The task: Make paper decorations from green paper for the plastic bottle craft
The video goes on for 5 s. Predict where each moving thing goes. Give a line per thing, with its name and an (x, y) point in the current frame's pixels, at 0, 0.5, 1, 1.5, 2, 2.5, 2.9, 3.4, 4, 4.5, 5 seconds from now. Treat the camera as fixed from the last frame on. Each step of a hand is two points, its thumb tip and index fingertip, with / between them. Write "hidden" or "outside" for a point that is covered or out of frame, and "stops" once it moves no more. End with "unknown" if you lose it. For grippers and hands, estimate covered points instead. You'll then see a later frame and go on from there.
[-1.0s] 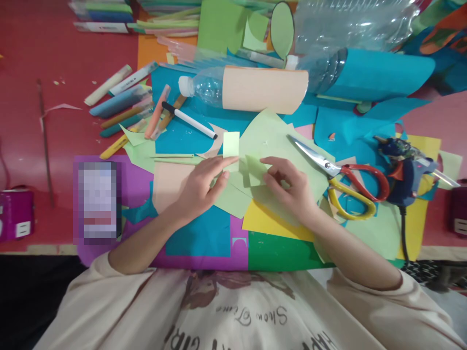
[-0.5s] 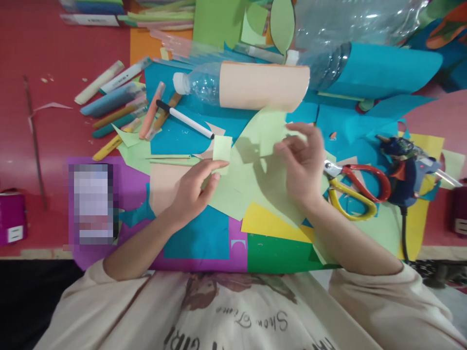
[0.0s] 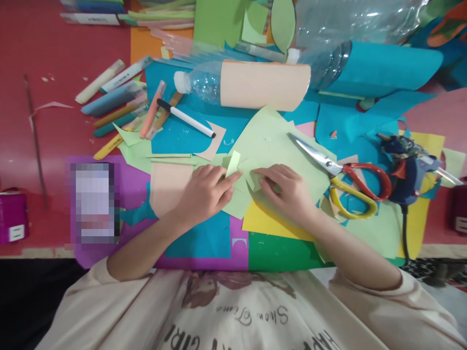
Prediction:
left hand: (233, 187)/(245, 173) (223, 178)/(233, 169) (229, 185)/(246, 176) (230, 185)/(247, 175) (231, 187)/(247, 180) (234, 187)/(247, 179) (239, 189)/(247, 181) stops
right hand: (261, 180)/(251, 178) (257, 184)/(242, 178) (253, 182)/(241, 168) (252, 182)/(240, 167) stops

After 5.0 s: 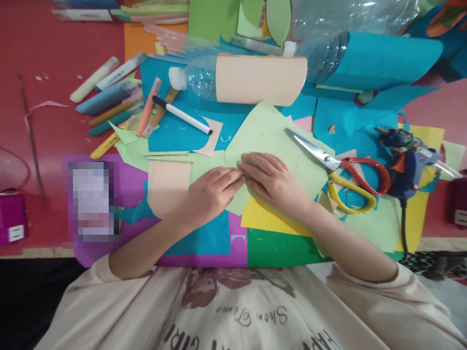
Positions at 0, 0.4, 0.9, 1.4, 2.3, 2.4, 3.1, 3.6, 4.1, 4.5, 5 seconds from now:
white marker with black tip: (188, 119) (188, 119) (188, 119) (227, 100) (284, 131) (284, 136) (283, 176) (274, 165) (269, 170) stops
black marker cap: (159, 101) (159, 101) (159, 101) (212, 92) (272, 128) (265, 136) stops
left hand: (234, 186)/(245, 179) (238, 193)/(246, 180) (242, 201)/(246, 180) (246, 206)/(247, 182) (242, 196)/(249, 188) (241, 195)/(250, 188) (238, 191)/(250, 187) stops
right hand: (247, 179)/(236, 166) (251, 180)/(238, 167) (221, 138)/(211, 131) (224, 104)/(215, 100) (271, 135)/(273, 128) (283, 134)/(283, 118) (267, 165)/(274, 160) (256, 162)/(266, 153) (258, 163)/(265, 159) stops

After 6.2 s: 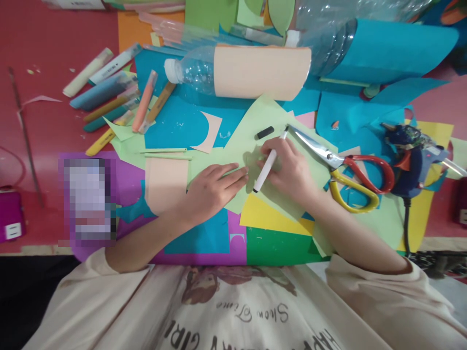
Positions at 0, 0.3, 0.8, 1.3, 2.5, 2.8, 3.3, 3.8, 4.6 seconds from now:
white marker with black tip: (266, 169) (268, 200) (270, 223) (270, 223) (275, 196) (272, 195) (270, 195) (340, 170) (281, 185)
right hand: (260, 160)/(261, 157) (261, 189)/(256, 192) (261, 212)/(257, 213) (260, 213)/(257, 214) (261, 187)/(251, 179) (259, 187)/(251, 180) (257, 187)/(251, 181) (291, 155)/(286, 162) (254, 170)/(246, 171)

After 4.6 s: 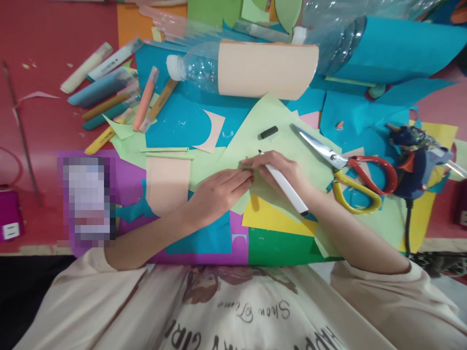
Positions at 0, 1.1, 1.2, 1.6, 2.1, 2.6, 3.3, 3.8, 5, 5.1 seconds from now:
white marker with black tip: (285, 186) (325, 176) (321, 167) (293, 177) (289, 177) (289, 177) (301, 171) (307, 173) (316, 171) (322, 172)
left hand: (242, 185)/(252, 181) (245, 191)/(249, 190) (244, 191)/(249, 190) (244, 190)/(249, 190) (244, 191)/(249, 191) (244, 191)/(249, 190) (244, 191)/(249, 190) (244, 191)/(250, 190) (244, 194)/(250, 191) (244, 195)/(250, 191)
right hand: (258, 170)/(249, 172) (291, 160)/(276, 161) (300, 153)/(281, 157) (263, 172)/(266, 173) (261, 173)/(262, 174) (262, 171)/(264, 173) (275, 163)/(279, 168) (279, 163)/(284, 169) (284, 163)/(289, 170) (287, 159)/(289, 169)

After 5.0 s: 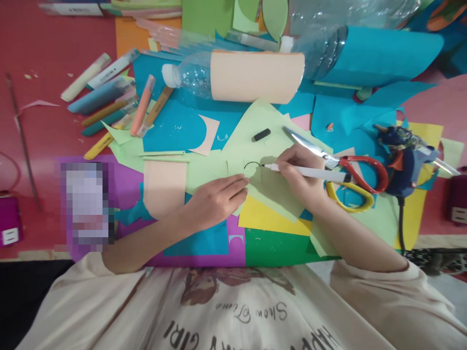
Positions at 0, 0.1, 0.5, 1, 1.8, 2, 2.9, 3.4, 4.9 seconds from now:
white marker with black tip: (307, 172) (312, 173) (279, 174) (264, 179) (264, 178) (269, 175) (277, 174) (281, 173) (298, 168)
right hand: (277, 165)/(282, 171) (279, 161)/(282, 171) (254, 168)/(253, 168) (243, 177)/(241, 177) (245, 176)/(242, 175) (248, 173)/(247, 172) (254, 169)/(257, 172) (258, 167)/(265, 171) (272, 156)/(266, 161)

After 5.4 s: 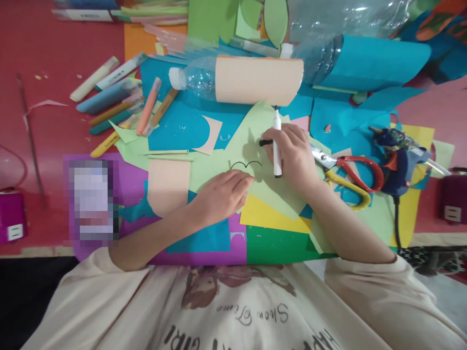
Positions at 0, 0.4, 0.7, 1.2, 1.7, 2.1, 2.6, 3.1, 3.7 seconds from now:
small light green paper rectangle: (254, 175) (254, 175) (254, 175) (254, 175) (254, 175) (254, 175) (255, 176) (255, 179) (237, 174)
white marker with black tip: (277, 144) (290, 161) (290, 167) (285, 169) (281, 172) (265, 152) (204, 119) stops
black marker cap: (266, 142) (260, 155) (239, 166) (240, 170) (240, 176) (222, 154) (177, 129) stops
left hand: (246, 189)/(254, 182) (245, 179)/(247, 169) (238, 173)/(234, 167) (238, 176)/(234, 169) (237, 186)/(234, 176) (220, 160)/(214, 152) (195, 144)/(179, 114) (259, 187)/(261, 178) (246, 177)/(255, 187)
right hand: (265, 145)/(259, 141) (260, 162)/(269, 152) (274, 163)/(264, 160) (270, 164)/(268, 167) (265, 170)/(269, 175) (260, 171)/(258, 164) (259, 173)/(260, 168) (261, 168)/(269, 162) (341, 188)/(343, 158)

